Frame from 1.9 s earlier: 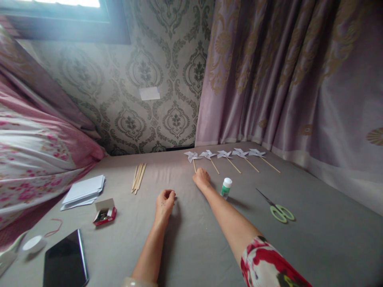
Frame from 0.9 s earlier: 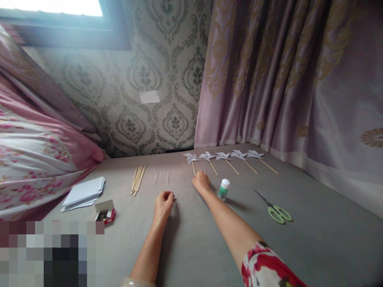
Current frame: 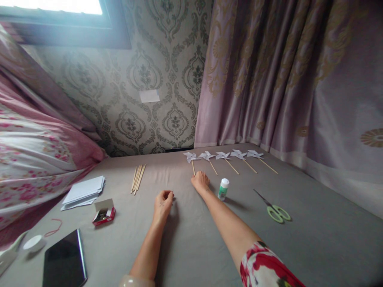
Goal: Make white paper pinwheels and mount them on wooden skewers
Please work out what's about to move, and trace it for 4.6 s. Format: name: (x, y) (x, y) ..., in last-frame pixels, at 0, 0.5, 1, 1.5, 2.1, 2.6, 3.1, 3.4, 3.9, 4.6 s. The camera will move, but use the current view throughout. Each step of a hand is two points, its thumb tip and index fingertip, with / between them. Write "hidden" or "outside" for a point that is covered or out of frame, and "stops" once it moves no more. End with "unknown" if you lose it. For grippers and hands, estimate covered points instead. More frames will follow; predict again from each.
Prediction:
left hand: (174, 192)/(173, 193) (173, 193)/(173, 194) (175, 194)/(176, 195) (171, 201)/(175, 197) (161, 207)/(164, 207) (95, 202)/(97, 202) (94, 193)/(97, 188) (99, 194)/(100, 189) (99, 194)/(99, 190) (98, 191)/(97, 191)
right hand: (194, 176)/(196, 178) (194, 190)/(192, 186) (189, 210)/(186, 205) (191, 214)/(187, 212) (186, 215)/(187, 221) (178, 234)/(181, 239) (178, 241)/(181, 252) (179, 241)/(183, 252) stops

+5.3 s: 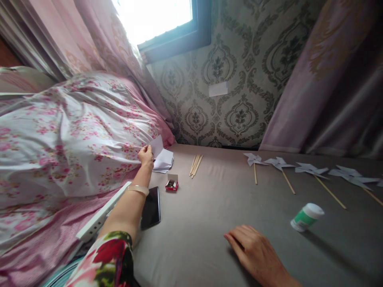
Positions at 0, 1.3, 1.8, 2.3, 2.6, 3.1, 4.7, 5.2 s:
white paper square: (156, 147) (222, 170) (245, 190) (244, 191) (243, 193) (241, 198) (230, 184) (228, 184)
left hand: (150, 146)/(150, 144) (211, 177)/(209, 178) (232, 196)/(230, 196) (232, 196)/(229, 198) (224, 182)/(237, 196) (249, 205)/(246, 209) (236, 196)/(228, 198) (235, 194)/(227, 197)
right hand: (227, 235)/(232, 246) (246, 210)/(241, 209) (257, 204)/(251, 205) (264, 205)/(257, 202) (265, 207)/(257, 202) (248, 212)/(242, 211) unknown

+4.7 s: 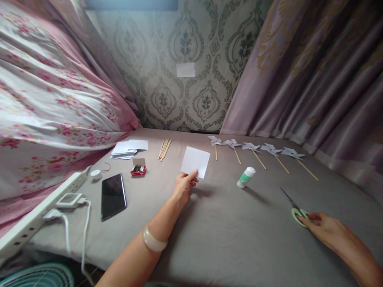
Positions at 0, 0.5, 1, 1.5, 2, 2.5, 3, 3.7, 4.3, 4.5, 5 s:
white paper square: (195, 162) (193, 162) (191, 160) (196, 147) (197, 153) (194, 154) (197, 154) stops
green-handled scissors: hidden (298, 213) (323, 217) (266, 172) (223, 179) (214, 183) stops
left hand: (200, 171)/(194, 175) (199, 170)/(193, 173) (198, 168)/(192, 172) (203, 158)/(197, 162) (204, 163)/(197, 167) (201, 164)/(195, 168) (203, 164)/(198, 167) stops

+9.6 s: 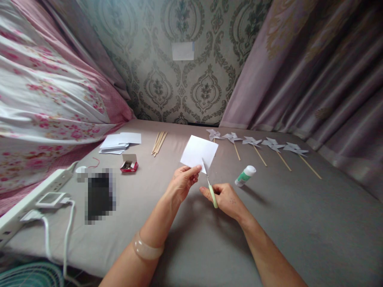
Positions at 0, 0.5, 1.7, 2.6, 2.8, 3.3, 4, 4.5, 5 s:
white paper square: (199, 153) (199, 154) (198, 156) (217, 157) (216, 157) (212, 159) (193, 151) stops
green-handled scissors: (211, 187) (210, 186) (232, 172) (240, 172) (240, 172) (234, 173) (210, 189) stops
left hand: (204, 167)/(196, 171) (204, 167)/(196, 171) (191, 168)/(190, 168) (198, 162)/(198, 171) (212, 174)/(210, 175) (215, 175)/(209, 184) (197, 164)/(196, 167) stops
right hand: (200, 191)/(215, 201) (201, 190)/(215, 201) (218, 172)/(219, 177) (226, 171)/(229, 178) (224, 171)/(228, 178) (221, 172)/(223, 179) (201, 192)/(208, 203) (202, 192)/(210, 205) (200, 195)/(212, 203)

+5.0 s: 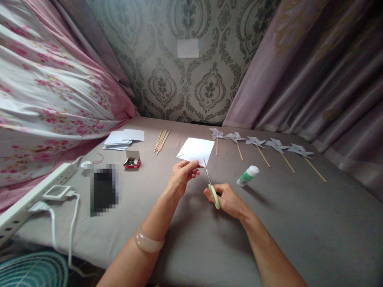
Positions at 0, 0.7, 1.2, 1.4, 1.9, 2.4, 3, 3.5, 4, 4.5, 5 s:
white paper square: (196, 151) (197, 150) (196, 150) (196, 150) (196, 149) (198, 148) (203, 150) (202, 150) (204, 149) (196, 145) (203, 154)
green-handled scissors: (212, 187) (212, 187) (212, 187) (211, 187) (212, 186) (212, 186) (215, 186) (214, 185) (212, 187) (210, 189) (230, 174)
left hand: (201, 162)/(199, 165) (201, 162)/(199, 165) (201, 162)/(198, 166) (201, 162)/(198, 166) (200, 162)/(194, 168) (201, 162)/(195, 171) (205, 165)/(199, 174) (204, 165)/(198, 173) (204, 165)/(199, 173) (198, 161)/(194, 168) (194, 166)/(190, 170)
right hand: (202, 193)/(214, 202) (202, 194)/(215, 202) (202, 194)/(216, 201) (202, 193)/(217, 200) (202, 191)/(217, 201) (203, 190)/(216, 202) (205, 189)/(218, 199) (205, 188)/(218, 199) (202, 192)/(212, 202) (201, 199)/(211, 202) (219, 175)/(227, 187)

